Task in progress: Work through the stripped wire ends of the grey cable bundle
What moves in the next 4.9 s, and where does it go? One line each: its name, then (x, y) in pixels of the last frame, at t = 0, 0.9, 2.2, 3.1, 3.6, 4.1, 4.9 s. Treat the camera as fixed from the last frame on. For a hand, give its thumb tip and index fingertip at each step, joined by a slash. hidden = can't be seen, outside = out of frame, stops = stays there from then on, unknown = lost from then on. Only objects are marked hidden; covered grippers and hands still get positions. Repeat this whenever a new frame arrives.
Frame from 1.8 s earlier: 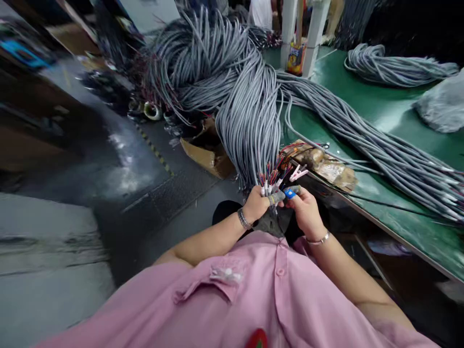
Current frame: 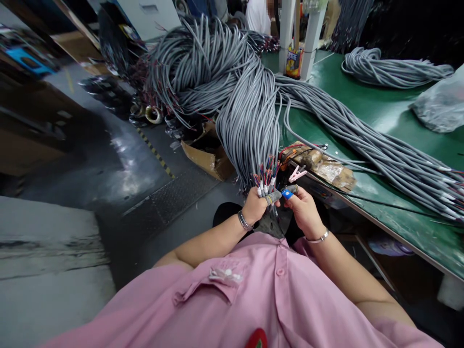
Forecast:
bunch of grey cables with stripped ends: (266, 189) (273, 179) (277, 179) (272, 181) (276, 180) (269, 180) (269, 183)
left hand: (281, 193)/(278, 202) (290, 187)/(284, 194) (292, 188)/(287, 193) (288, 190)/(283, 193) (292, 188)/(286, 194) (286, 188)/(283, 193) (287, 190)/(283, 197)
right hand: (285, 192)/(286, 195) (306, 168)/(295, 176) (306, 167)/(296, 173) (304, 169)/(298, 174) (309, 168)/(298, 175) (308, 169)/(296, 175) (313, 170)/(297, 177)

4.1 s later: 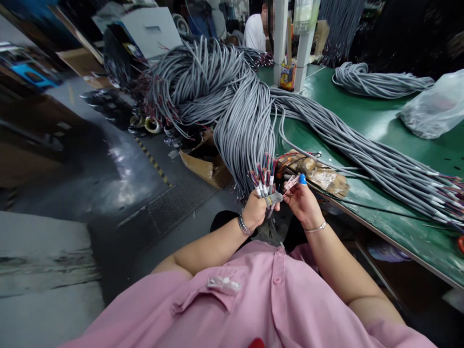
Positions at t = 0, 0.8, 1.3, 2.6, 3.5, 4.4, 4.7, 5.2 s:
bunch of grey cables with stripped ends: (265, 189) (265, 191) (263, 190) (262, 189) (263, 195) (270, 190) (265, 192) (268, 200)
left hand: (282, 195)/(279, 200) (282, 197)/(278, 204) (279, 196)/(276, 200) (278, 195)/(275, 201) (277, 201)/(274, 208) (286, 195)/(281, 203) (281, 199)/(278, 207) (283, 209)/(283, 206)
right hand: (302, 176)/(291, 183) (306, 177)/(292, 184) (301, 176)/(292, 182) (307, 176)/(292, 183) (288, 192)/(288, 197) (302, 174)/(293, 181) (309, 181)/(296, 187) (304, 202)/(297, 204)

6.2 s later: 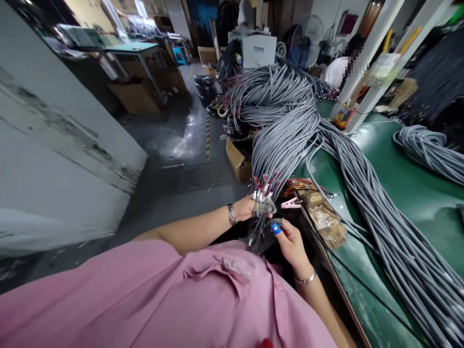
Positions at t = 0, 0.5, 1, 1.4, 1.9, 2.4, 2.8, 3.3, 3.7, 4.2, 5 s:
bunch of grey cables with stripped ends: (261, 197) (243, 180) (248, 177) (253, 180) (245, 181) (232, 173) (241, 180) (254, 198) (255, 206) (254, 201) (255, 202)
left hand: (270, 209)/(274, 210) (254, 187)/(256, 191) (255, 180)/(257, 187) (254, 183)/(255, 197) (246, 187)/(249, 193) (232, 181)/(238, 181) (247, 192)/(254, 196) (259, 209)/(252, 214) (259, 221)/(253, 220) (260, 215)/(255, 216) (262, 216)/(255, 219)
right hand: (274, 228)/(270, 226) (250, 222)/(255, 217) (253, 214)/(256, 206) (255, 214)/(257, 209) (248, 209)/(250, 209) (253, 222)/(253, 216) (250, 222)/(250, 214) (248, 224)/(248, 220) (261, 217)/(264, 218) (265, 212)/(267, 217) (263, 209)/(264, 209)

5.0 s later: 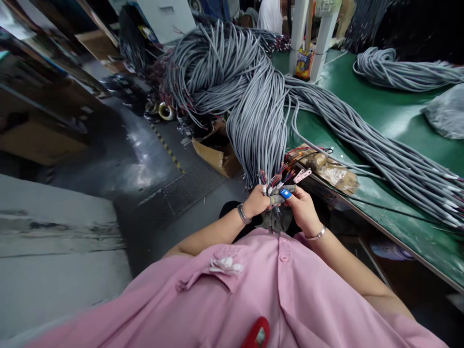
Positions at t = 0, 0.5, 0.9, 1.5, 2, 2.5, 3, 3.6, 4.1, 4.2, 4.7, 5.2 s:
bunch of grey cables with stripped ends: (272, 189) (270, 189) (264, 185) (267, 185) (266, 185) (268, 185) (271, 189) (271, 183) (281, 174) stops
left hand: (286, 199)/(279, 204) (283, 197)/(278, 202) (280, 192)/(276, 197) (283, 192)/(278, 197) (283, 191)/(278, 196) (283, 191)/(278, 197) (285, 197)/(278, 202) (285, 195)/(278, 198) (294, 189)/(287, 193) stops
right hand: (283, 192)/(283, 191) (284, 190)/(285, 193) (286, 192)/(286, 194) (290, 195)/(288, 192) (290, 197)/(290, 200) (292, 195)/(290, 189) (288, 190)/(288, 193) (315, 177)/(298, 183) (310, 170)/(301, 176) (310, 170)/(301, 176) (318, 170)/(301, 177) (314, 170)/(302, 176)

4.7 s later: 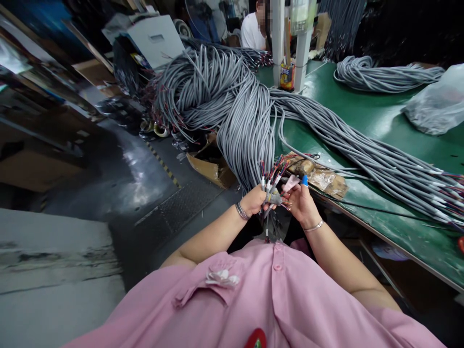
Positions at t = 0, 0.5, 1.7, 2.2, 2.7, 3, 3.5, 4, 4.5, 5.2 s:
bunch of grey cables with stripped ends: (270, 186) (268, 186) (264, 188) (264, 189) (262, 192) (261, 194) (265, 193) (269, 193) (270, 193) (272, 201)
left hand: (282, 199)/(277, 203) (283, 199)/(277, 204) (282, 196)/(277, 202) (282, 196)/(277, 202) (279, 198)/(275, 204) (278, 198)/(273, 205) (281, 198)/(276, 205) (283, 199)/(278, 206) (284, 198)/(278, 205) (280, 212)/(275, 216)
right hand: (305, 177)/(289, 185) (300, 177)/(290, 184) (300, 178)/(292, 183) (300, 174)/(289, 181) (299, 178)/(291, 183) (299, 179)/(290, 184) (295, 178)/(290, 181) (294, 178)/(289, 181) (300, 179)/(289, 184) (279, 204)/(279, 206)

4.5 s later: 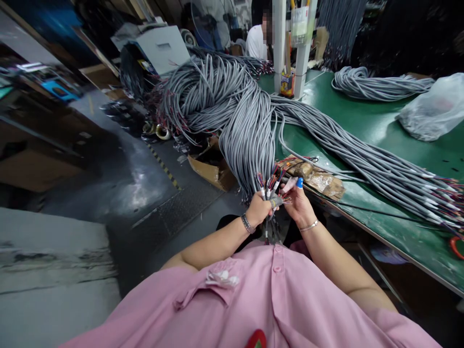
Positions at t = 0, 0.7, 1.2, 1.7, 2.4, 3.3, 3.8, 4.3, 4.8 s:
bunch of grey cables with stripped ends: (270, 193) (272, 201) (265, 200) (261, 199) (266, 191) (265, 194) (265, 190) (266, 191) (262, 191)
left hand: (284, 199)/(278, 205) (280, 212)/(274, 216) (279, 206)/(275, 211) (277, 202)/(274, 209) (283, 198)/(280, 204) (282, 201)/(277, 205) (281, 195)/(280, 201) stops
right hand: (299, 180)/(288, 186) (278, 204)/(279, 206) (284, 205)/(283, 202) (279, 200)/(280, 202) (297, 181)/(289, 185) (302, 180)/(290, 186) (299, 181)/(289, 185) stops

